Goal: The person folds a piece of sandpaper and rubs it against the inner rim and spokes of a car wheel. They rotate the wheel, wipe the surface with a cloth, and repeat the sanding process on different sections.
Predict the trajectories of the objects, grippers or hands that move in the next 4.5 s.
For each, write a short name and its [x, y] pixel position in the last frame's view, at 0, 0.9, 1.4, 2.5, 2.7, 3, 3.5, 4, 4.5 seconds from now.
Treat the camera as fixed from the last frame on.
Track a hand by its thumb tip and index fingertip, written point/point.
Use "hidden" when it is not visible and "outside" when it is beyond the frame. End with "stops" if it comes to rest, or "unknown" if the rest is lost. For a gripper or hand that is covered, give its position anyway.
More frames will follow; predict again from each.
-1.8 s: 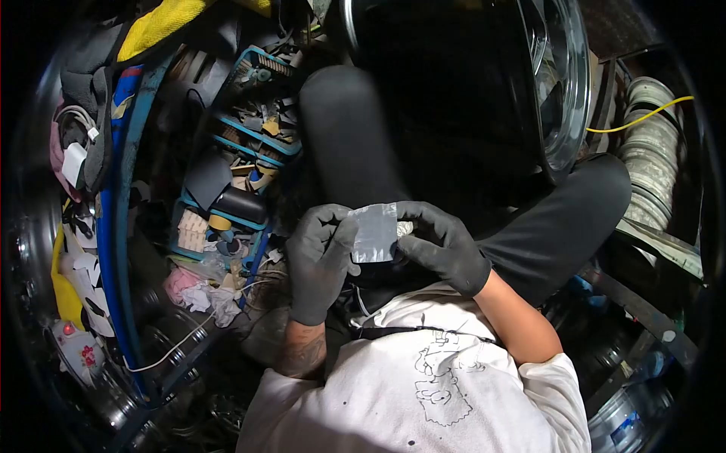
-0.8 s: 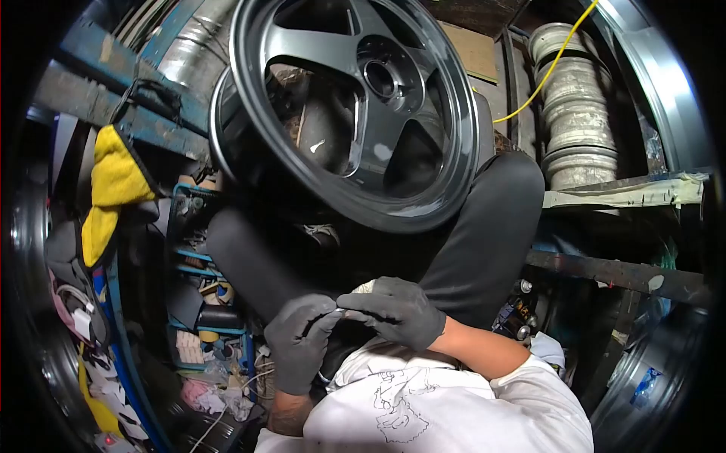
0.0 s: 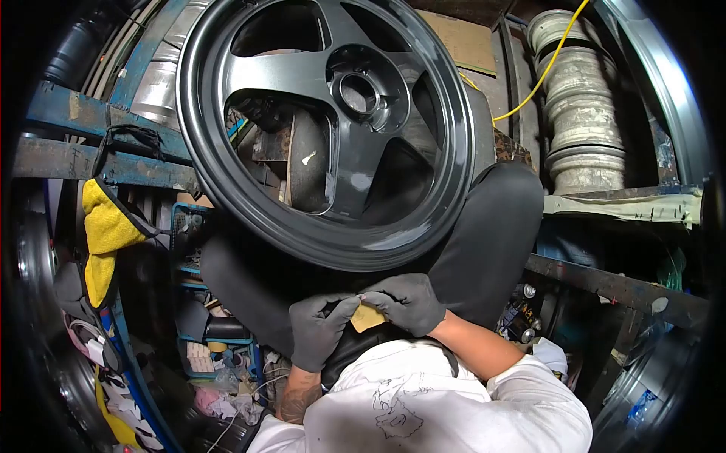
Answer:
small gray sandpaper piece with yellow backing: [365, 315] [357, 306] [366, 299] [375, 302] [381, 311] [374, 301] [385, 283] [334, 180] [314, 188]
left hand: [355, 300]/[352, 296] [351, 295]/[346, 299] [358, 288]/[352, 283] [370, 311]/[356, 301] [374, 319]/[361, 318] [369, 313]/[356, 295] [374, 328]/[348, 304] [160, 80]/[167, 65] [197, 74]/[199, 77]
right hand: [366, 301]/[364, 295] [364, 296]/[360, 295] [373, 291]/[370, 282] [374, 310]/[372, 298] [378, 322]/[374, 307] [376, 302]/[374, 289] [418, 300]/[401, 292] [358, 196]/[343, 176] [332, 197]/[321, 184]

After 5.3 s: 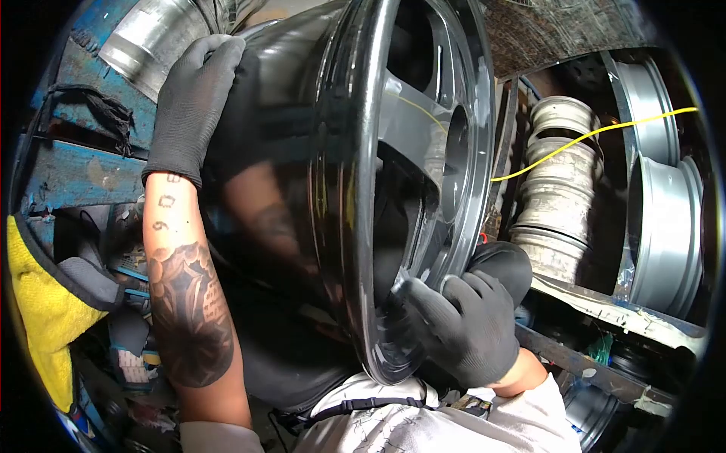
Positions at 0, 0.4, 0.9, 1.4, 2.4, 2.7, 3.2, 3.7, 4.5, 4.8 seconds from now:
left hand: [241, 46]/[229, 44] [239, 44]/[233, 46] [238, 43]/[235, 46] [241, 42]/[237, 44] stops
right hand: [424, 309]/[414, 282] [425, 315]/[419, 288] [435, 316]/[415, 282] [438, 320]/[415, 284] [434, 324]/[412, 287] [431, 327]/[411, 288] [432, 316]/[411, 288] [421, 321]/[407, 283] [430, 328]/[408, 287] [428, 324]/[403, 279]

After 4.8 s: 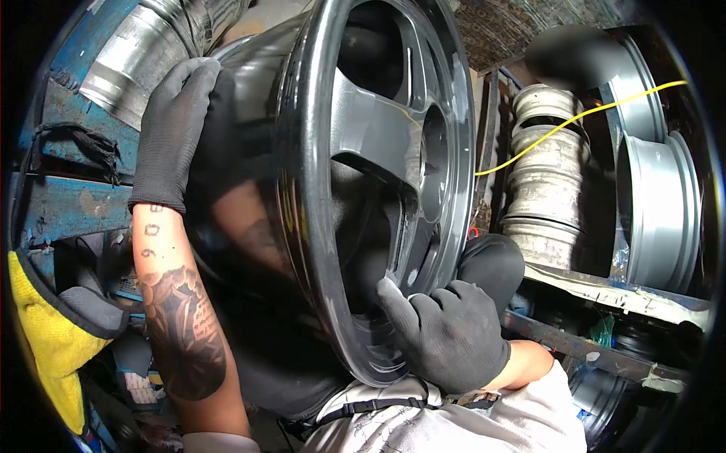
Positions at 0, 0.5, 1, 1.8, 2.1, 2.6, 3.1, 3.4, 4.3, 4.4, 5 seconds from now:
small gray sandpaper piece with yellow backing: [388, 279] [388, 281] [388, 280] [389, 281] [391, 281] [391, 287] [391, 284] [391, 288] [530, 134] hidden hidden
left hand: [215, 65]/[215, 68] [211, 63]/[215, 69] [213, 62]/[215, 69] [213, 62]/[217, 67] [216, 64]/[218, 68] [213, 64]/[215, 65] [216, 66]/[218, 66] [212, 63]/[220, 67] [291, 30]/[296, 2] [486, 147]/[464, 100] [538, 291]/[528, 269]
right hand: [418, 324]/[388, 282] [421, 322]/[393, 280] [423, 318]/[398, 283] [422, 317]/[392, 283] [432, 324]/[403, 291] [443, 326]/[411, 297] [443, 307]/[409, 288] [418, 323]/[429, 306] [533, 130]/[535, 122] [504, 134]/[501, 120] [505, 156]/[495, 140]

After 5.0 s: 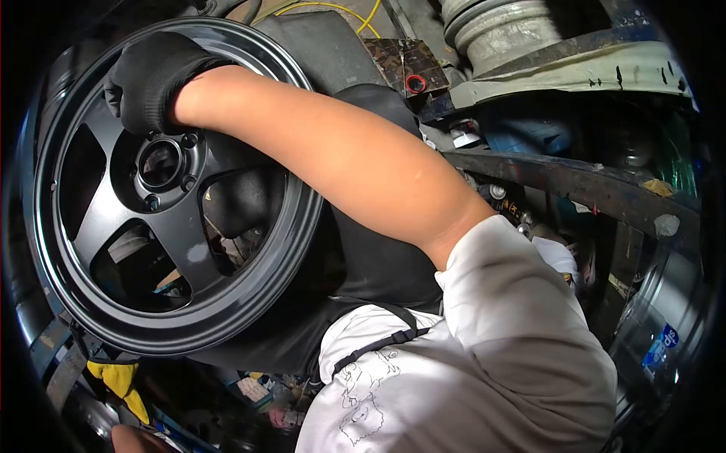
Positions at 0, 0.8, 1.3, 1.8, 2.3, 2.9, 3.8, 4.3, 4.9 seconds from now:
small gray sandpaper piece with yellow backing: hidden hidden [89, 131] [54, 121] [48, 106] [48, 129] [60, 111] [69, 96] [72, 106]
left hand: [205, 230]/[213, 186] [198, 264]/[207, 201] unknown
right hand: [140, 110]/[132, 111] [129, 115]/[126, 116] [110, 110]/[88, 112] [103, 118]/[62, 137] [79, 86]/[74, 69] [71, 142]/[46, 113] unknown

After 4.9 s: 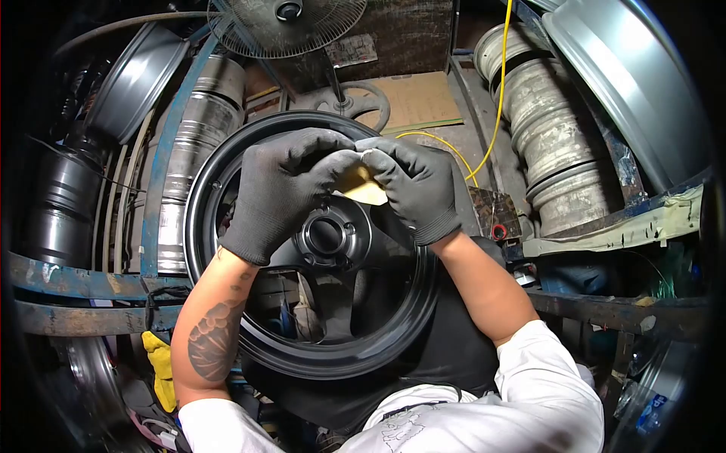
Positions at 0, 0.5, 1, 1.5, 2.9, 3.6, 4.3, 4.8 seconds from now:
small gray sandpaper piece with yellow backing: [362, 181] [369, 184] [369, 183] [355, 178] [358, 150] [369, 157] [366, 149] [360, 151]
left hand: [343, 158]/[347, 149] [354, 156]/[355, 145] [351, 172]/[354, 158] [343, 153]/[336, 141] [355, 153]/[357, 164] [368, 177]/[363, 159] [359, 159]/[357, 156] [354, 163]/[359, 157]

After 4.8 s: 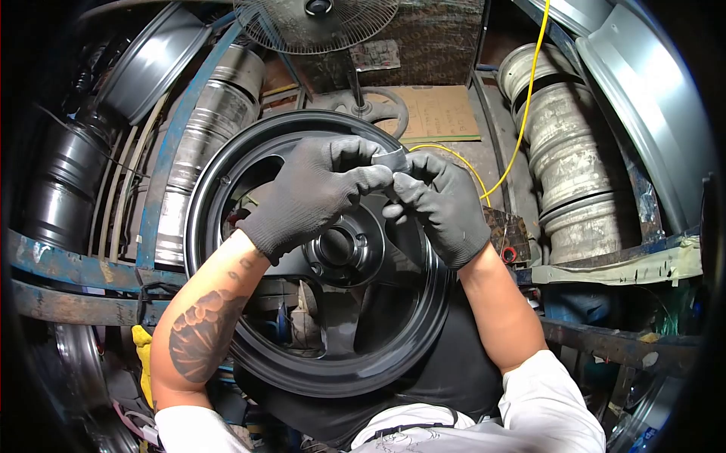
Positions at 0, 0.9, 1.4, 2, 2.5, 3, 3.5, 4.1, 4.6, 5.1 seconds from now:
small gray sandpaper piece with yellow backing: [390, 162] [387, 165] [384, 167] [383, 163] [313, 287] [316, 307] [310, 335] stops
left hand: [384, 175]/[389, 168] [385, 177]/[379, 131] [388, 170]/[391, 126] [384, 177]/[388, 135] [181, 273]/[158, 221] [195, 231]/[201, 217] [209, 230]/[213, 225] stops
right hand: [397, 173]/[387, 168] [384, 188]/[367, 161] [385, 182]/[369, 182] [397, 175]/[383, 169] [317, 290]/[310, 284] [321, 311]/[312, 299] [327, 348]/[307, 336] [331, 353]/[308, 334] [329, 348]/[311, 335] [318, 348]/[317, 341]

